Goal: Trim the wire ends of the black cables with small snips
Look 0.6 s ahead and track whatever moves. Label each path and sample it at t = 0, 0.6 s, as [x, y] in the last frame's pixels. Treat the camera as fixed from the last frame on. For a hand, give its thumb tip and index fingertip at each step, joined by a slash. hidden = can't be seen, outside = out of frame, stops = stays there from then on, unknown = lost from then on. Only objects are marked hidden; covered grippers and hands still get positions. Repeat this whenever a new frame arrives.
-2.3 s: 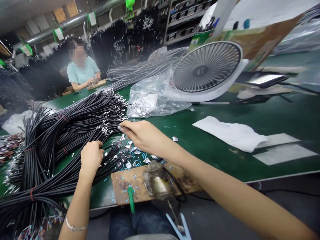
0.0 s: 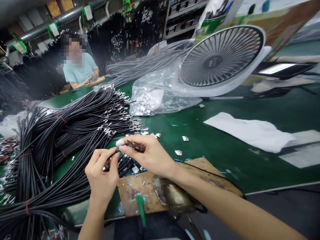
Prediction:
right hand: [119, 146]/[120, 150] [118, 147]/[127, 155]

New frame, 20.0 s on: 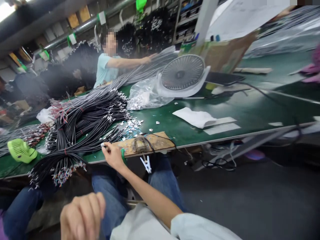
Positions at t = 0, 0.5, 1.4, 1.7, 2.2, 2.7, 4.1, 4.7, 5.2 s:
small dark snips: [106, 148] [140, 141] [117, 112] [117, 113] [119, 111] [119, 113] [120, 116] [118, 114] [117, 113]
black cable: hidden [108, 137] [104, 120] [106, 120] [106, 117] [106, 119] [105, 119] [107, 120] [106, 121]
right hand: [103, 149]/[100, 148] [129, 137]/[131, 145] [111, 111]/[114, 115] [111, 112]/[112, 116] [112, 110]/[117, 116] [113, 112]/[113, 115] [112, 115]/[110, 117] [110, 111]/[114, 118] [108, 115]/[111, 120]

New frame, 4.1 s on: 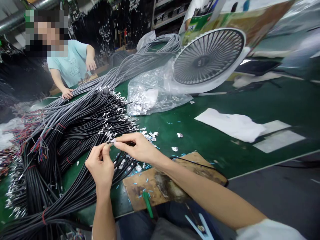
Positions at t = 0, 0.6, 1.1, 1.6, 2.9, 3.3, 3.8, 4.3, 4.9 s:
small dark snips: [128, 143] [127, 143] [128, 145] [129, 130] [124, 153] [125, 152] [129, 141] [125, 145] [130, 144]
black cable: [104, 151] [107, 152] [110, 162] [107, 156] [102, 160] [103, 159] [104, 150] [108, 153] [106, 155]
left hand: [107, 145]/[110, 145] [112, 146]/[114, 148] [113, 154]/[108, 169] [117, 150]/[119, 151] [116, 153]/[116, 152] [113, 151]/[115, 151] [111, 147]/[108, 149] [113, 148]/[115, 147] [115, 149]/[117, 149]
right hand: [114, 143]/[110, 144] [112, 140]/[120, 150] [113, 156]/[117, 155] [116, 138]/[123, 148] [127, 152]/[117, 142] [123, 152]/[116, 143] [117, 142]/[117, 143] [117, 144]/[119, 149] [117, 142]/[120, 149]

